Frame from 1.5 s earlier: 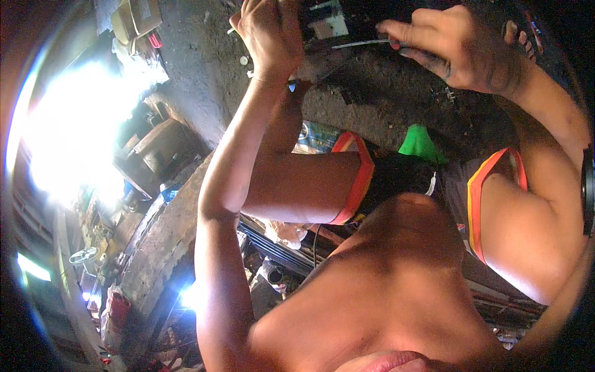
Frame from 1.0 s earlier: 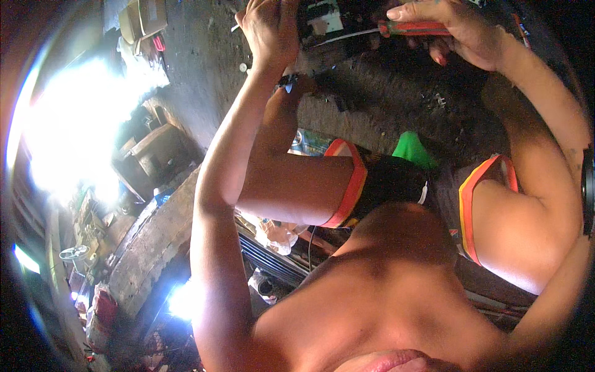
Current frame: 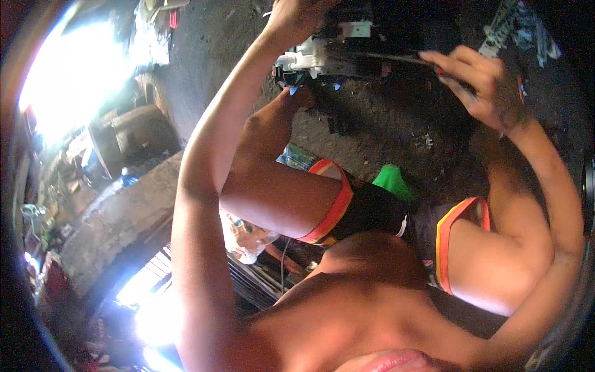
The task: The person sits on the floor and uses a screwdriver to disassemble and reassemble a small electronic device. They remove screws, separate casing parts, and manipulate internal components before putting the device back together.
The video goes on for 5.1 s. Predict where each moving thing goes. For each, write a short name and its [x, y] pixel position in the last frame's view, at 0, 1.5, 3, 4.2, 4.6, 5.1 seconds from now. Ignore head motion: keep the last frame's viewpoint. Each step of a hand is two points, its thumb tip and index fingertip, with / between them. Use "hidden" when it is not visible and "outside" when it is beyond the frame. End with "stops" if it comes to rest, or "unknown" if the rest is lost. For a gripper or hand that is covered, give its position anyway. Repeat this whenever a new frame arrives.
red-handled screwdriver: [426, 61] [413, 64] [411, 69] [384, 122] [396, 133] [406, 128]
black printer mechanism with white plastic parts: [353, 39] [352, 42] [351, 46] [358, 55] [365, 83] [380, 75]
left hand: outside/[328, 6] outside outside outside/[345, 2] [359, 48]/[351, 32] [344, 17]/[340, 16]
right hand: [449, 78]/[426, 53] [424, 76]/[420, 58] [419, 74]/[417, 62] [384, 129]/[390, 118] [404, 142]/[398, 136] [412, 137]/[413, 143]

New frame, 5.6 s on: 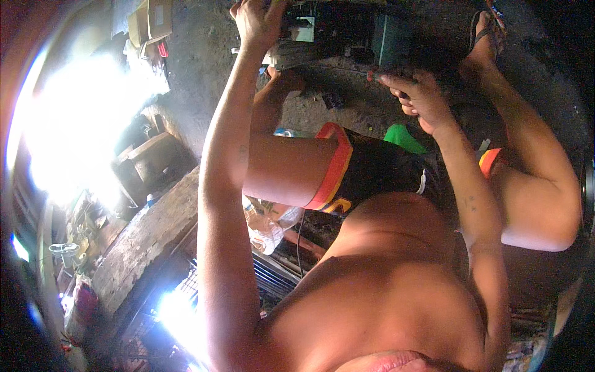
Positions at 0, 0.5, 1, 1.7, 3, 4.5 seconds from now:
red-handled screwdriver: [372, 74] [361, 73] [359, 73] [360, 74] stops
right hand: [383, 79]/[394, 89] [372, 71]/[371, 79] [370, 72]/[367, 79] [371, 72]/[367, 80] [360, 91]/[371, 80] [372, 83]/[371, 78]

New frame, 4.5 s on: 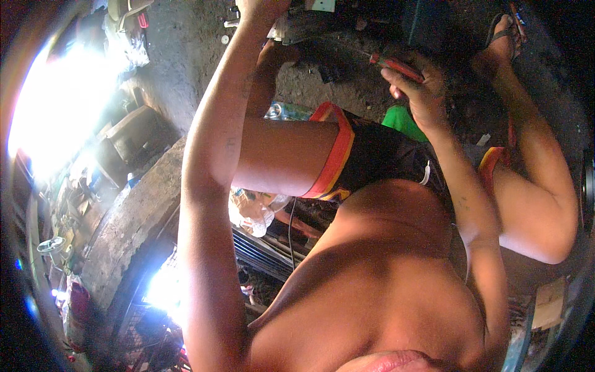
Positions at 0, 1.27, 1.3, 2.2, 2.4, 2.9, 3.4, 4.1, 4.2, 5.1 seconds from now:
red-handled screwdriver: [376, 59] [376, 62] [377, 63] [383, 45] [383, 46] [386, 46] [387, 47] [388, 49] [386, 52] [390, 57]
right hand: [389, 67]/[386, 60] [385, 70]/[384, 57] [386, 70]/[386, 58] [394, 60]/[402, 49] [393, 61]/[401, 49] [404, 50]/[416, 38] [402, 55]/[410, 45] [396, 59]/[402, 43] [394, 66]/[397, 59] [394, 66]/[393, 57]

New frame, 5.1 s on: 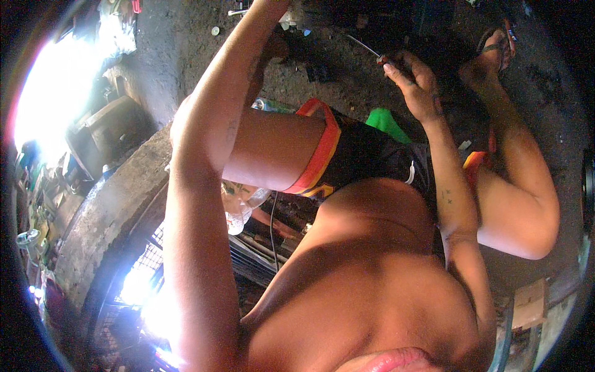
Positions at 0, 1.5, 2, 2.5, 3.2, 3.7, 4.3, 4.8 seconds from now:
red-handled screwdriver: [381, 59] [388, 53] [386, 53] [388, 49] [426, 29] [440, 5] [432, 31] [425, 36]
black printer mechanism with white plastic parts: [349, 13] [348, 14] [349, 15] [352, 13] [309, 5] outside outside outside
left hand: outside outside outside outside outside outside [361, 13]/[337, 14] [358, 24]/[332, 19]
right hand: [385, 67]/[383, 59] [391, 60]/[393, 51] [387, 61]/[392, 52] [387, 58]/[399, 41] [421, 37]/[428, 25] [439, 14]/[443, 7] [430, 41]/[434, 25] [424, 49]/[426, 29]

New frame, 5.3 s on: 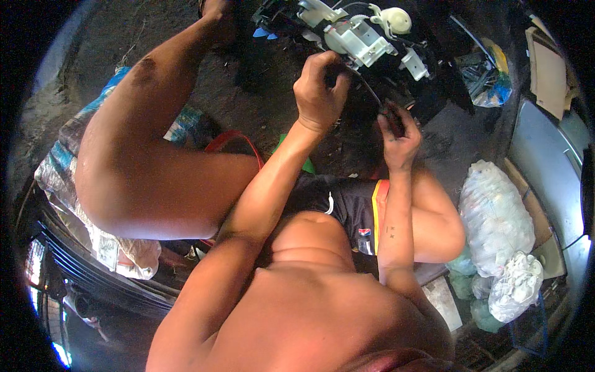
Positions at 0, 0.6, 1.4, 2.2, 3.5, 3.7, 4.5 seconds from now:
red-handled screwdriver: [386, 110] [379, 103] [371, 102] [370, 96] [370, 94] [370, 94] [361, 69]
black printer mechanism with white plastic parts: [363, 45] [353, 41] [353, 48] [350, 40] [356, 47] stops
left hand: [342, 72]/[334, 57] [335, 61]/[322, 43] [333, 69]/[323, 52] [328, 60]/[319, 45] [334, 73]/[325, 61] [333, 72]/[326, 57] [327, 65]/[320, 52]
right hand: [377, 115]/[387, 103] [373, 110]/[383, 97] [366, 98]/[376, 95] [372, 95]/[377, 87] [351, 70]/[356, 61] [351, 65]/[355, 60] [335, 61]/[341, 60]

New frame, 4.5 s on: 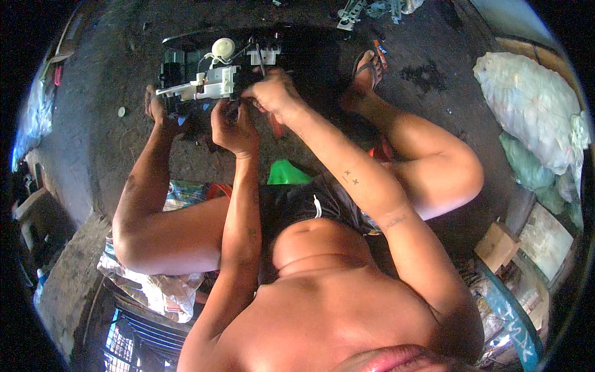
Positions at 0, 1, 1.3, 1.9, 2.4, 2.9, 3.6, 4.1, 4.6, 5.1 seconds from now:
red-handled screwdriver: [266, 82] [271, 91] [273, 91] [271, 87] [279, 97] [301, 131] [303, 123] [318, 117] [345, 106] [337, 100]
black printer mechanism with white plastic parts: [244, 73] [251, 72] [250, 72] [250, 71] [250, 67] [222, 77] [220, 48] [227, 41] [264, 75] [262, 93]
left hand: [239, 102]/[225, 99] [248, 100]/[234, 98] [250, 101]/[238, 100] [249, 102]/[238, 99] [250, 100]/[237, 99] [231, 91]/[212, 98] [208, 52]/[186, 53] [200, 26]/[177, 21] [210, 85]/[185, 89] [226, 111]/[217, 112]
right hand: [243, 94]/[246, 90] [245, 90]/[248, 95] [246, 94]/[251, 95] [246, 91]/[250, 94] [253, 92]/[255, 89] [283, 139]/[284, 129] [284, 117]/[281, 114] [314, 84]/[304, 96] [334, 68]/[329, 79] [323, 75]/[327, 77]

